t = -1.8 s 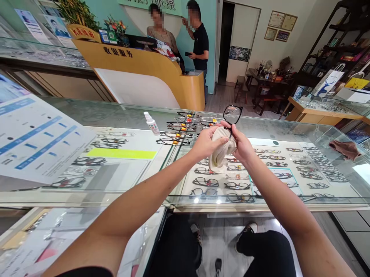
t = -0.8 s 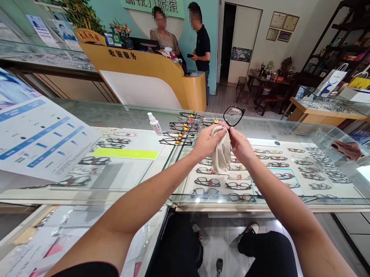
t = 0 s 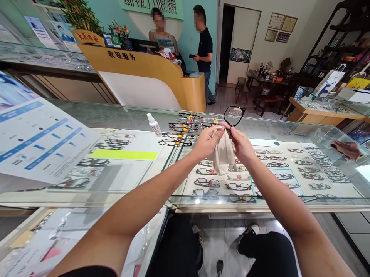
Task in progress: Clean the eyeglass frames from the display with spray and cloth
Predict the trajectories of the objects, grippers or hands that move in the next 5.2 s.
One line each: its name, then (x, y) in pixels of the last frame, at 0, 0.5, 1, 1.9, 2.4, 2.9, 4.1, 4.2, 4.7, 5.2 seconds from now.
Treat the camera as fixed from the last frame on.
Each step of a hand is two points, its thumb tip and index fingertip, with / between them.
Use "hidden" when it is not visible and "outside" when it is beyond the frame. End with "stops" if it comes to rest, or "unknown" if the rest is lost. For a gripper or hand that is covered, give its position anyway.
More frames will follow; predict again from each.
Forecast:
black-framed eyeglasses: (231, 125) (229, 124) (233, 128) (227, 133) (226, 134) (227, 134) (223, 141) (224, 140) (223, 140) (227, 137)
beige cleaning cloth: (223, 151) (222, 151) (216, 143) (213, 142) (213, 141) (215, 141) (210, 145) (210, 145) (211, 141) (212, 141)
left hand: (228, 129)/(228, 134) (229, 128)/(229, 132) (215, 117)/(218, 131) (223, 127)/(223, 125) (224, 129)/(219, 127) (223, 131)/(220, 126) (223, 123)/(218, 132) (220, 120)/(217, 132) (228, 133)/(221, 130) (223, 127)/(224, 128)
right hand: (230, 125)/(218, 124) (229, 126)/(217, 127) (236, 125)/(226, 132) (228, 130)/(222, 140) (227, 133)/(222, 142) (227, 131)/(223, 142) (220, 141)/(216, 151) (221, 139)/(218, 149) (221, 138)/(218, 147) (225, 133)/(222, 144)

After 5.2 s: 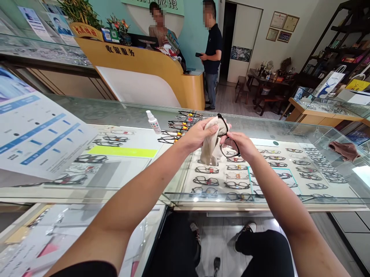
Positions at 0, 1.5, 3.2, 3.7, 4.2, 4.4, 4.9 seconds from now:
black-framed eyeglasses: (226, 135) (223, 133) (222, 109) (239, 20) (257, 36) (253, 37) (255, 50)
beige cleaning cloth: (212, 139) (210, 138) (193, 117) (182, 43) (193, 61) (189, 55) (197, 66)
left hand: (223, 126)/(223, 127) (211, 109)/(214, 122) (218, 117)/(195, 93) (232, 57)/outside (239, 66)/(210, 19) (241, 64)/(208, 7) (237, 68)/(212, 33)
right hand: (224, 132)/(221, 143) (225, 129)/(219, 140) (232, 125)/(245, 105) (261, 57)/(287, 14) (283, 68)/(299, 33) (279, 73)/(289, 46) (273, 76)/(288, 51)

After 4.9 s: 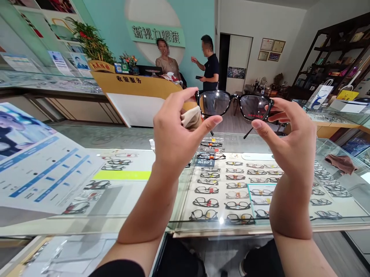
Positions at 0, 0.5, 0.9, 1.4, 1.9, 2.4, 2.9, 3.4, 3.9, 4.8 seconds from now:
black-framed eyeglasses: (236, 102) (238, 106) (239, 109) (238, 109) (238, 108) (234, 106) (238, 105) stops
beige cleaning cloth: (191, 117) (190, 119) (192, 121) (195, 120) (194, 118) (190, 116) (197, 117) (200, 118) (198, 117) (197, 116)
left hand: (223, 118)/(203, 91) (229, 121)/(203, 92) (227, 123)/(207, 98) (226, 121)/(209, 101) (229, 121)/(207, 99) (227, 118)/(202, 93) (232, 118)/(208, 94) (235, 119)/(209, 95) (235, 118)/(207, 95) (234, 121)/(212, 93)
right hand: (252, 122)/(264, 99) (256, 125)/(267, 105) (256, 129)/(266, 115) (253, 125)/(266, 114) (256, 123)/(267, 115) (251, 124)/(259, 112) (253, 122)/(261, 113) (252, 121)/(263, 113) (251, 121)/(263, 118) (250, 122)/(259, 116)

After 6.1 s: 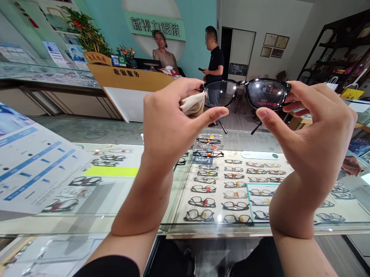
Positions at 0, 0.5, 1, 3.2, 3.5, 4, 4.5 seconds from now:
black-framed eyeglasses: (242, 89) (243, 88) (244, 88) (237, 69) (240, 70) (240, 74) (241, 77)
beige cleaning cloth: (193, 104) (195, 105) (197, 105) (180, 100) (180, 101) (183, 100) (190, 101)
left hand: (231, 110)/(211, 89) (233, 112)/(213, 89) (233, 111)/(214, 88) (226, 113)/(156, 23) (229, 137)/(167, 25) (232, 126)/(189, 43) (227, 110)/(182, 44)
right hand: (256, 108)/(274, 98) (260, 108)/(276, 88) (258, 107)/(278, 83) unknown

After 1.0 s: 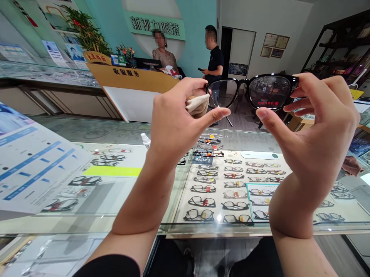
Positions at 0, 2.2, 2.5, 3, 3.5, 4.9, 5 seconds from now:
black-framed eyeglasses: (244, 88) (238, 69) (240, 70) (240, 74) (242, 78) (244, 83) (244, 83)
beige cleaning cloth: (198, 105) (181, 100) (181, 101) (183, 100) (191, 101) (200, 104) (200, 104)
left hand: (233, 111)/(214, 88) (227, 113)/(157, 23) (229, 137)/(168, 25) (232, 126)/(189, 43) (227, 110)/(182, 44) (233, 109)/(195, 50) (234, 109)/(196, 50)

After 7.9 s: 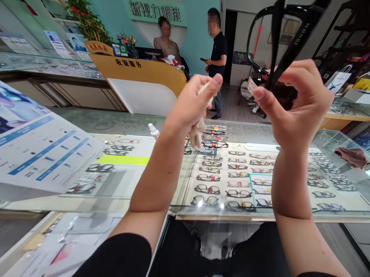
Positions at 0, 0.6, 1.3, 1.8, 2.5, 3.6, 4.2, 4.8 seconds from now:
black-framed eyeglasses: (277, 38) (208, 146) (206, 149) (205, 149) (205, 149) (207, 130) (200, 131) (213, 139)
beige cleaning cloth: (198, 125) (179, 124) (193, 133) (193, 133) (194, 134) (192, 152) (189, 159) (191, 160)
left hand: (219, 69)/(215, 87) (182, 125)/(181, 125) (194, 134)/(195, 132) (195, 135)/(195, 135) (196, 134)/(197, 134) (206, 140)/(202, 138) (210, 135)/(206, 143) (213, 141)/(207, 142)
right hand: (254, 86)/(259, 81) (215, 151)/(217, 146) (211, 155)/(214, 150) (209, 154)/(211, 150) (208, 149)/(212, 144) (210, 145)/(212, 132) (207, 151)/(208, 134) (215, 139)/(212, 140)

